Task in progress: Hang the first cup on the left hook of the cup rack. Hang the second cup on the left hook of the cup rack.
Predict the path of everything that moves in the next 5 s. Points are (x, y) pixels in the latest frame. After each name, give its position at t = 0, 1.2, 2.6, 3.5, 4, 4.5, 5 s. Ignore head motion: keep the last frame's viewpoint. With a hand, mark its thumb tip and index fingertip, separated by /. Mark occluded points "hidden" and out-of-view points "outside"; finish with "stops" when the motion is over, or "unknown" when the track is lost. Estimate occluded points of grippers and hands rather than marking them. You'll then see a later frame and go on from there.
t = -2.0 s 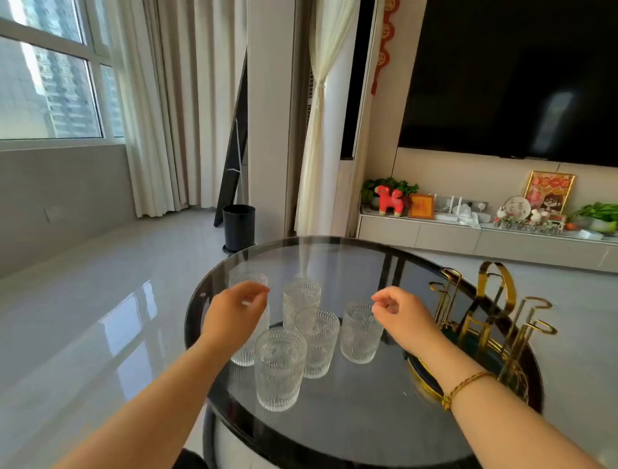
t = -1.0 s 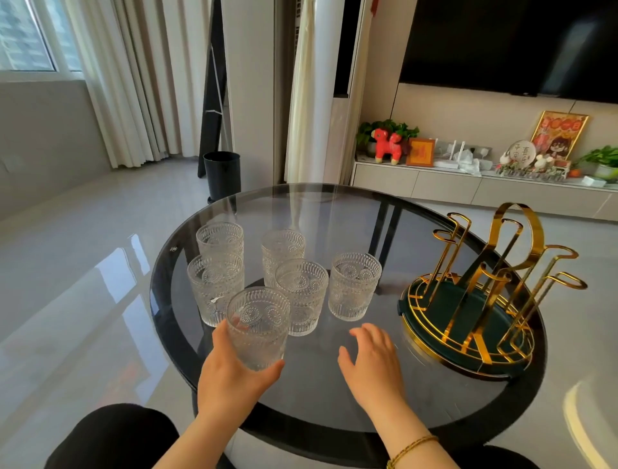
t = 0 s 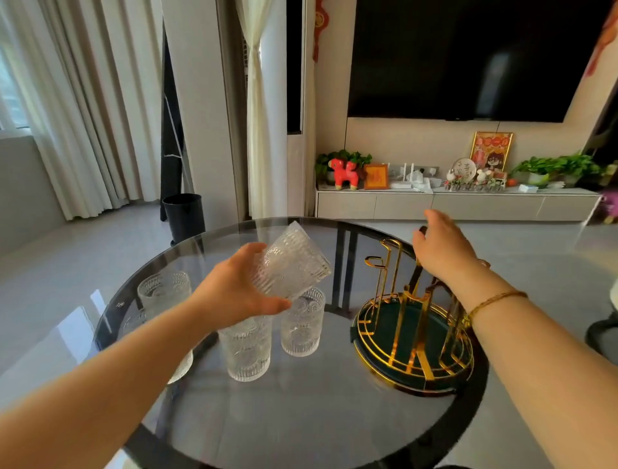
ribbed clear glass cup: (292, 263) (374, 228) (377, 261) stops
ribbed clear glass cup: (169, 353) (169, 353) (169, 353) (169, 353) (169, 353) (163, 340) (138, 340)
left hand: (290, 305)/(271, 243) (379, 233)/(383, 196) (391, 234)/(392, 219) (195, 351)/(203, 325) (181, 379)/(144, 357) (193, 347)/(135, 337) (164, 347)/(128, 327)
right hand: (416, 228)/(425, 208) (421, 234)/(415, 219) (422, 231)/(420, 212) (431, 288)/(450, 273) (303, 362)/(323, 321) (298, 368)/(317, 341) (298, 369)/(316, 342)

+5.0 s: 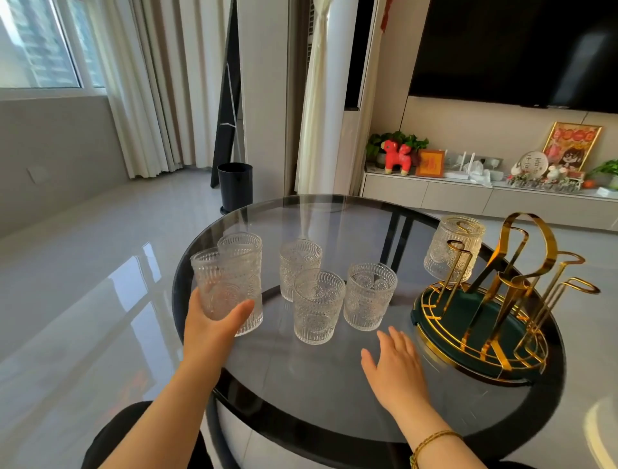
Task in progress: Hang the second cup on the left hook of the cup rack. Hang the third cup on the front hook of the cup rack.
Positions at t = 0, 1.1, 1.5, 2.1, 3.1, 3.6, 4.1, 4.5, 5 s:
ribbed clear glass cup: (227, 290) (432, 229) (447, 236) (447, 261) (443, 276) (456, 278) stops
ribbed clear glass cup: (318, 307) (318, 307) (318, 307) (318, 307) (318, 307) (318, 307) (316, 305) (316, 301) (353, 271)
left hand: (251, 299)/(218, 277) (406, 244)/(451, 193) (423, 225)/(487, 213) (430, 240)/(486, 253) (477, 278)/(480, 240) (413, 278)/(427, 266) (338, 335)/(288, 293) (337, 326)/(296, 303) (345, 313)/(341, 244)
right hand: (362, 342)/(380, 320) (463, 366)/(501, 335) (463, 367)/(500, 335) (458, 370)/(494, 336) (457, 375)/(488, 339) (465, 370)/(499, 335) (465, 376)/(495, 340) stops

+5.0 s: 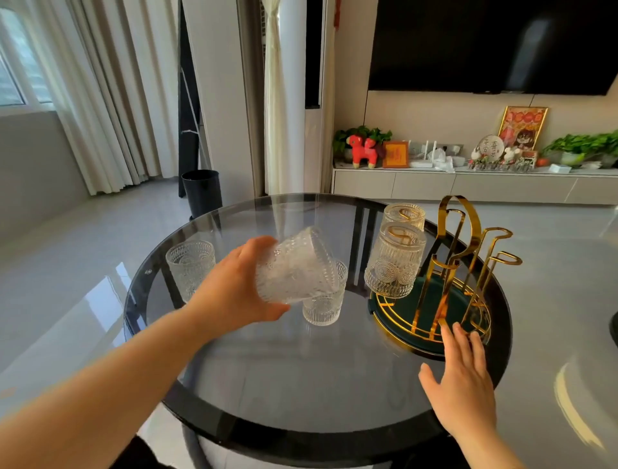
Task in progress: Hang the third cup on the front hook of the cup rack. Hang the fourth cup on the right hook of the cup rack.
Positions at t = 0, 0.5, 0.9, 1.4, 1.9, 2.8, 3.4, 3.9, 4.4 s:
ribbed clear glass cup: (295, 268) (389, 249) (431, 259) (436, 290) (442, 295) (432, 289) stops
ribbed clear glass cup: (324, 295) (324, 295) (324, 295) (324, 295) (324, 295) (324, 295) (321, 288) (319, 287) (361, 199)
left hand: (288, 310)/(280, 242) (351, 250)/(411, 201) (398, 245)/(463, 222) (408, 274)/(474, 261) (435, 301)/(472, 255) (395, 283)/(404, 270) (341, 314)/(298, 277) (339, 312)/(304, 282) (360, 239)/(339, 183)
right hand: (417, 356)/(444, 318) (421, 355)/(447, 317) (420, 354)/(446, 316) (420, 355)/(445, 317) (420, 355)/(444, 320) (420, 354)/(446, 317) (424, 358)/(445, 321) (431, 358)/(461, 324) (432, 348)/(457, 314)

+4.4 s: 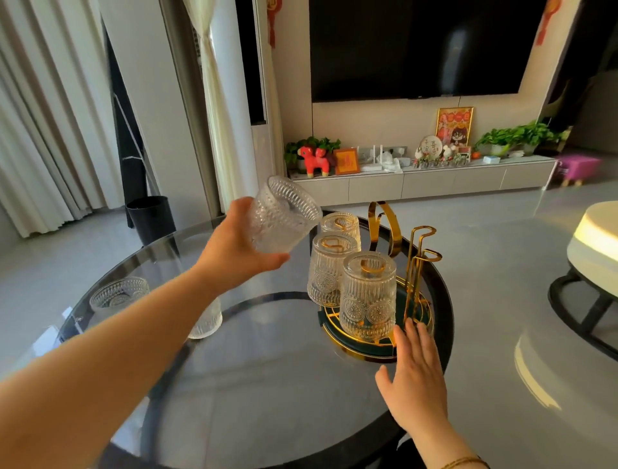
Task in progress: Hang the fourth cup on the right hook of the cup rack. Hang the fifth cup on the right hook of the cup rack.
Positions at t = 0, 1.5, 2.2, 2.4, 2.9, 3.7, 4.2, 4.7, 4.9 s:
ribbed clear glass cup: (283, 217) (384, 192) (387, 225) (390, 231) (390, 238) (385, 234) stops
left hand: (288, 256)/(261, 202) (383, 202)/(382, 177) (391, 227)/(393, 196) (393, 232)/(396, 202) (387, 233)/(401, 208) (385, 186)/(385, 179) (225, 225)/(229, 220) (124, 334)/(76, 314) (147, 331)/(104, 309)
right hand: (379, 351)/(398, 314) (369, 405)/(384, 353) (368, 401)/(382, 336) (368, 399)/(386, 333) (370, 397)/(386, 349) (379, 396)/(388, 345) (390, 373)/(394, 334) (374, 371)/(393, 345) (370, 375)/(390, 346)

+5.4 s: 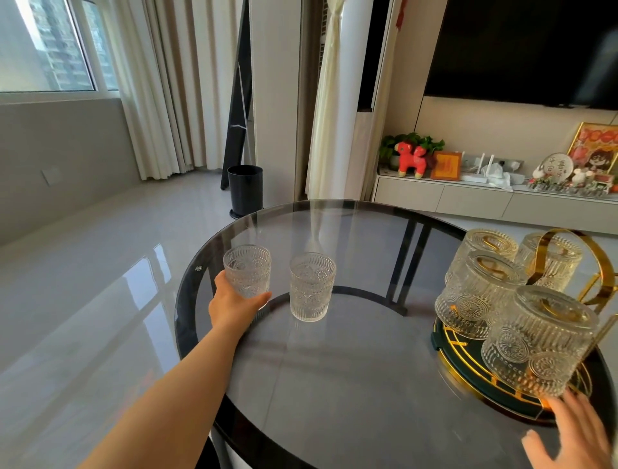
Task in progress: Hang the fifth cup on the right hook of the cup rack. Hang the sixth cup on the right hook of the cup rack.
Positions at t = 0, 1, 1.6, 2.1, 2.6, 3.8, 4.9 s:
ribbed clear glass cup: (248, 275) (431, 174) (562, 220) outside outside (611, 306) (613, 308)
left hand: (271, 290)/(229, 271) (421, 228)/(424, 141) unknown
right hand: (502, 434)/(519, 403) (523, 419)/(545, 375) (535, 414)/(561, 377) (531, 415)/(554, 377) (510, 453)/(535, 399) (527, 416)/(550, 376) (526, 448)/(535, 395)

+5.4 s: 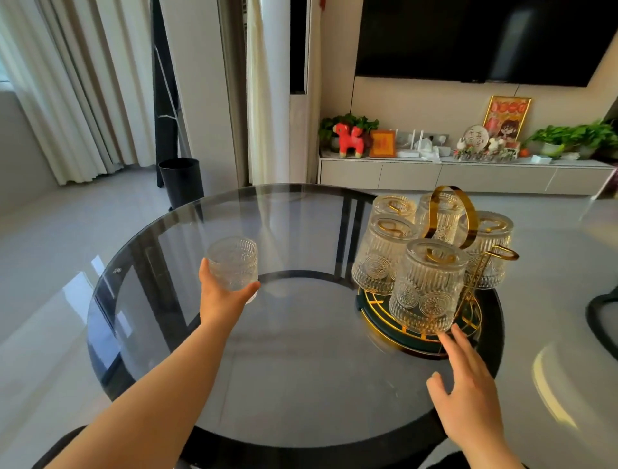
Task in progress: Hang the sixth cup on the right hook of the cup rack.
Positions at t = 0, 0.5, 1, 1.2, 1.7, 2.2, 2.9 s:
ribbed clear glass cup: (234, 270) (246, 263) (373, 190) (455, 187) (485, 229) (507, 261) (490, 293)
left hand: (260, 281)/(211, 254) (273, 276)/(233, 251) (368, 241)/(354, 160) (430, 238)/(454, 137) unknown
right hand: (427, 372)/(435, 329) (426, 370)/(435, 330) (426, 368)/(442, 324) (425, 367)/(440, 324) (429, 363)/(442, 320) (433, 361)/(440, 321) (435, 360)/(440, 321)

